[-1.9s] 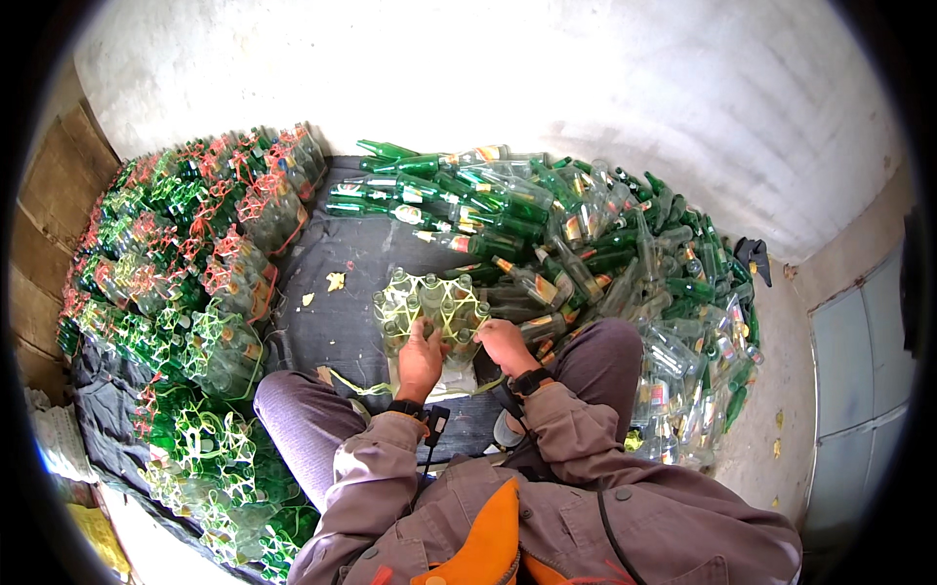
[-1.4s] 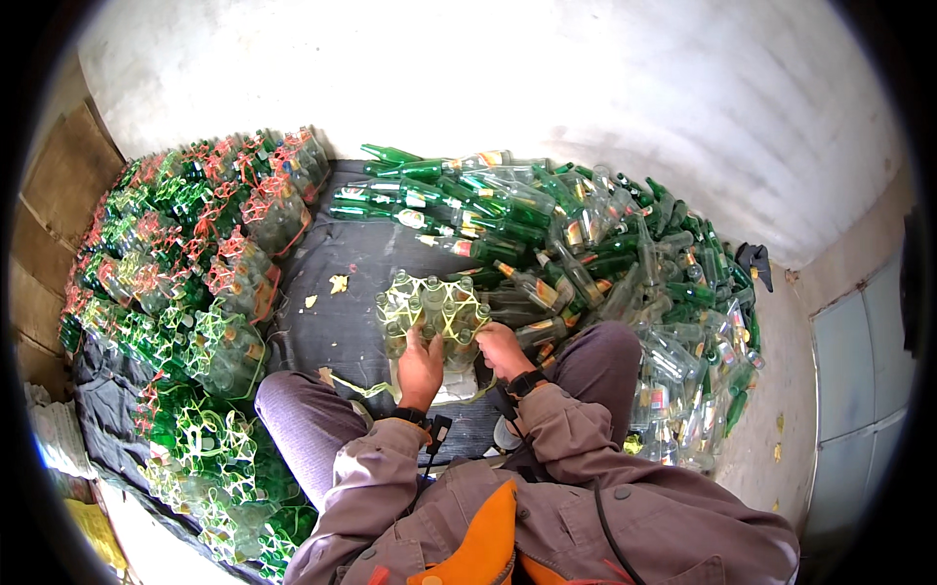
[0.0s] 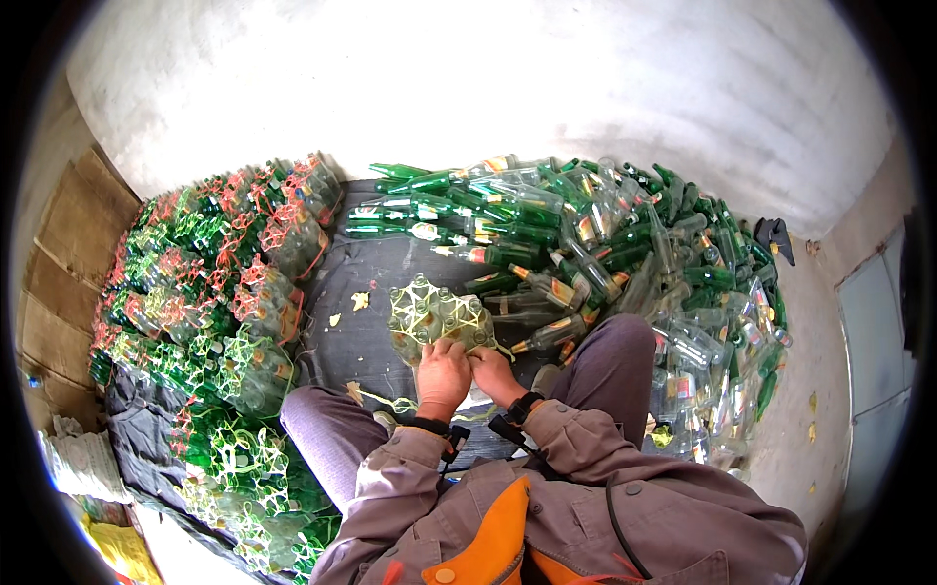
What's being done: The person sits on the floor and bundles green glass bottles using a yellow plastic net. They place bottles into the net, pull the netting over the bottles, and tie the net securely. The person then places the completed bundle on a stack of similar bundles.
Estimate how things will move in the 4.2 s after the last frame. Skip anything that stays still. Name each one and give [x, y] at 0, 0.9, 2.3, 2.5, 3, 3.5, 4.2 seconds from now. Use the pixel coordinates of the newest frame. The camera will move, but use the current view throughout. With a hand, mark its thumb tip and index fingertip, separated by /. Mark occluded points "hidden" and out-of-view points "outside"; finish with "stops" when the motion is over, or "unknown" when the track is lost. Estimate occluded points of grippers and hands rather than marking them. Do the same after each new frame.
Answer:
left hand: [463, 356]/[461, 351] [472, 359]/[468, 359] [470, 355]/[469, 357] [469, 354]/[467, 356] [463, 347]/[459, 351] [459, 339]/[455, 341] [451, 333]/[449, 336]
right hand: [468, 357]/[467, 359] [472, 358]/[474, 361] [477, 350]/[480, 360] [477, 352]/[480, 361] [481, 362]/[483, 368] [477, 355]/[475, 364] [475, 358]/[473, 362]

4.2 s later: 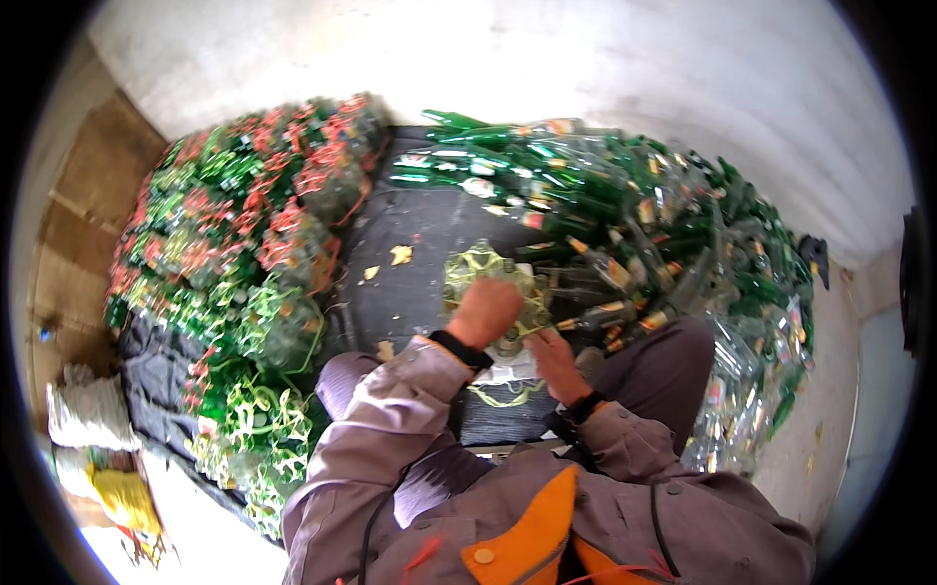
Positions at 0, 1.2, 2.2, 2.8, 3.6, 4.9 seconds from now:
left hand: [507, 308]/[504, 310] [500, 288]/[498, 290] [501, 284]/[498, 283] [501, 285]/[502, 285] [511, 308]/[509, 293] [515, 308]/[520, 293]

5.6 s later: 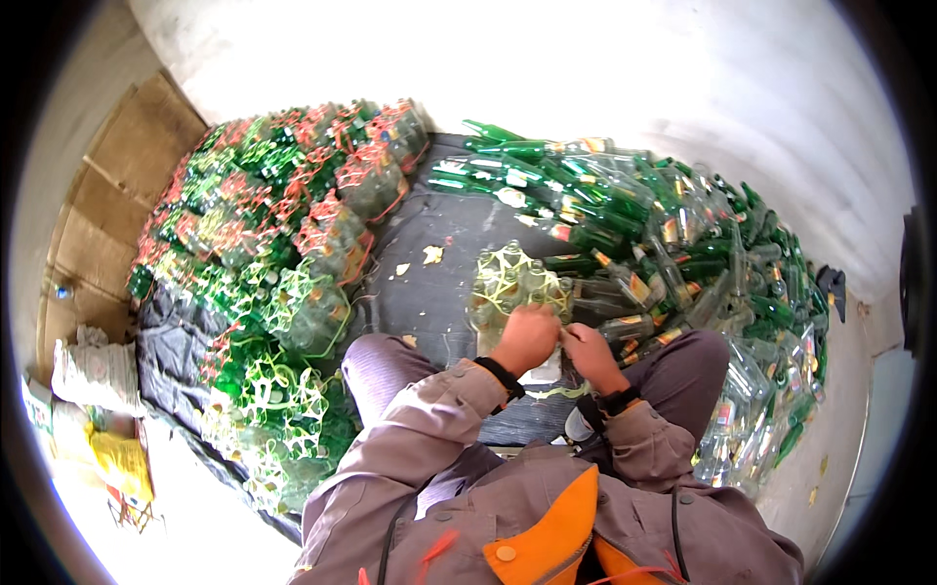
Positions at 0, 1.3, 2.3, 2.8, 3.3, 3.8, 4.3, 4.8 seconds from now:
left hand: [553, 333]/[548, 332] [550, 314]/[540, 322] [548, 311]/[539, 316] [547, 314]/[538, 316] [549, 308]/[541, 310] [552, 304]/[545, 308] stops
right hand: [561, 333]/[563, 336] [571, 305]/[573, 305] [559, 310]/[557, 306] [561, 308]/[556, 303] [560, 310]/[555, 302] [560, 310]/[559, 311] [556, 309]/[555, 313] [563, 309]/[571, 309]

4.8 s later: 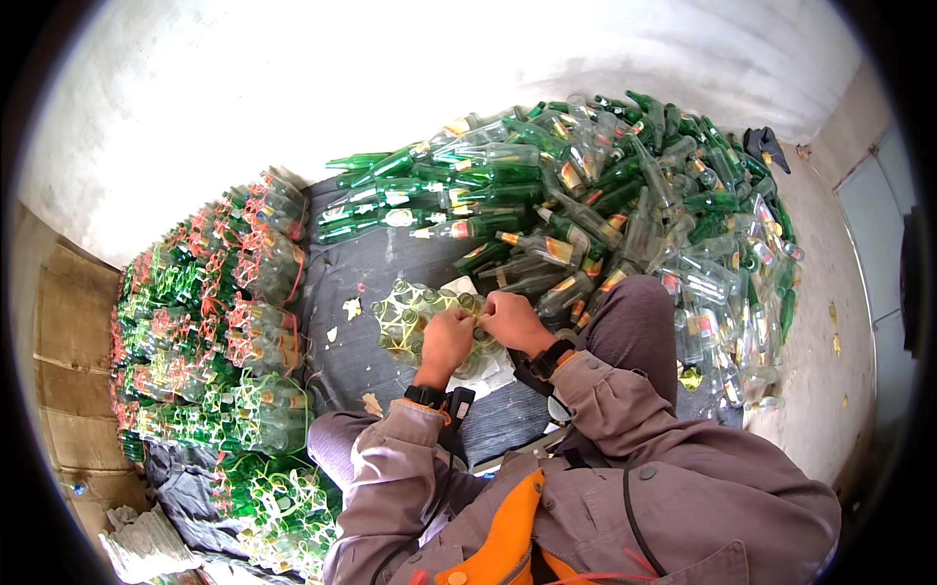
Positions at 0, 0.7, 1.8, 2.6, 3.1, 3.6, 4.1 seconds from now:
left hand: [471, 318]/[469, 319] [476, 320]/[467, 319] [472, 351]/[470, 324] [471, 345]/[473, 331] [472, 341]/[472, 327] [454, 326]/[454, 320] [435, 333]/[429, 319]
right hand: [482, 320]/[491, 314] [496, 340]/[498, 339] [500, 338]/[500, 322] [499, 336]/[498, 322] [507, 332]/[507, 332] [514, 302]/[512, 298] [464, 215]/[466, 215]

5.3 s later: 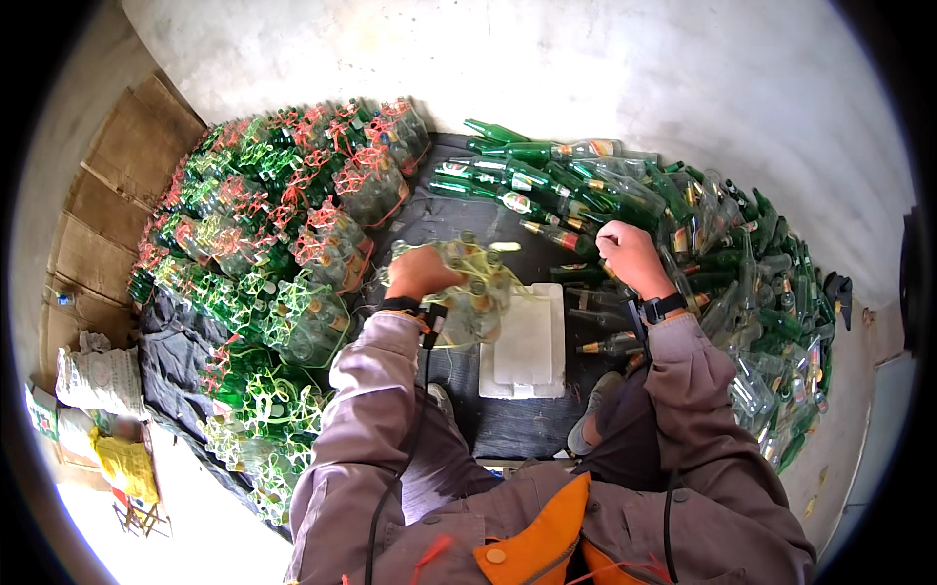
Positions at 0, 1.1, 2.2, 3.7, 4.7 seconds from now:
bundle of clear glass bottles in yellow netting: [457, 292] [345, 338] [353, 332] stops
white foam lid: [523, 341] [523, 341] [523, 338] [528, 309] [523, 309]
left hand: [464, 281]/[433, 273] [333, 325]/[317, 334] [398, 250]/[386, 234] [317, 359]/[318, 344] [453, 527]/[456, 524]
right hand: [602, 241]/[602, 243] [586, 242]/[589, 244] [532, 385]/[537, 387] [552, 375]/[559, 374] [693, 272]/[691, 256]

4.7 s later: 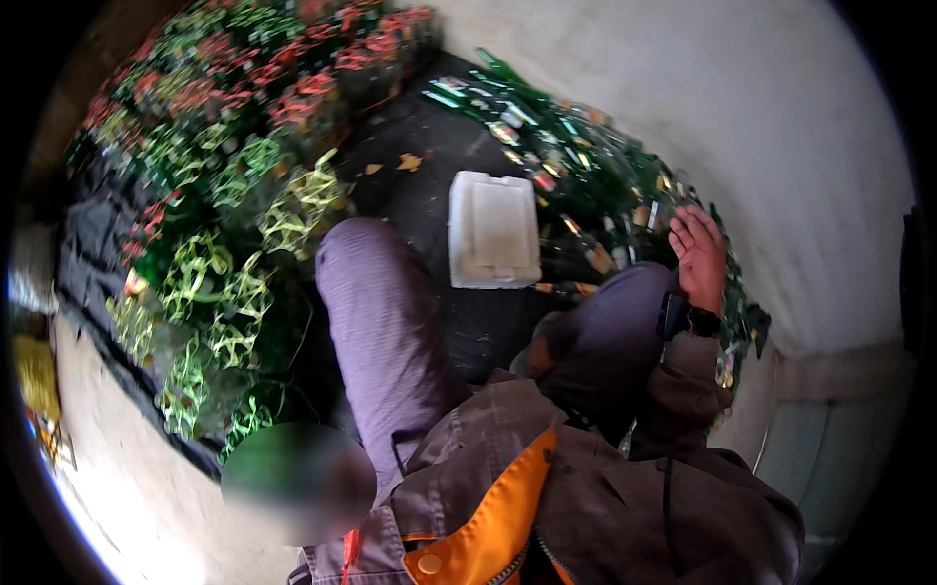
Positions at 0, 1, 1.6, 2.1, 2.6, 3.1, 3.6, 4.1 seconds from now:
clear glass bottle: hidden [582, 358] [602, 374] hidden hidden hidden hidden hidden
small folding stool: [469, 385] [469, 385] [469, 385] [469, 385] [493, 382] [524, 362] hidden hidden
left hand: [377, 455]/[379, 452] [432, 378]/[429, 381] [432, 374]/[430, 378] [419, 360]/[420, 364] [421, 347]/[423, 351] [428, 369]/[431, 371] [459, 433]/[461, 431] [322, 283]/[312, 276]
right hand: [688, 218]/[686, 207] [545, 378]/[540, 380] [569, 384]/[573, 378] [524, 375]/[521, 368] [521, 358]/[518, 356] [545, 343]/[540, 341] [596, 281]/[591, 280] [688, 193]/[685, 188]

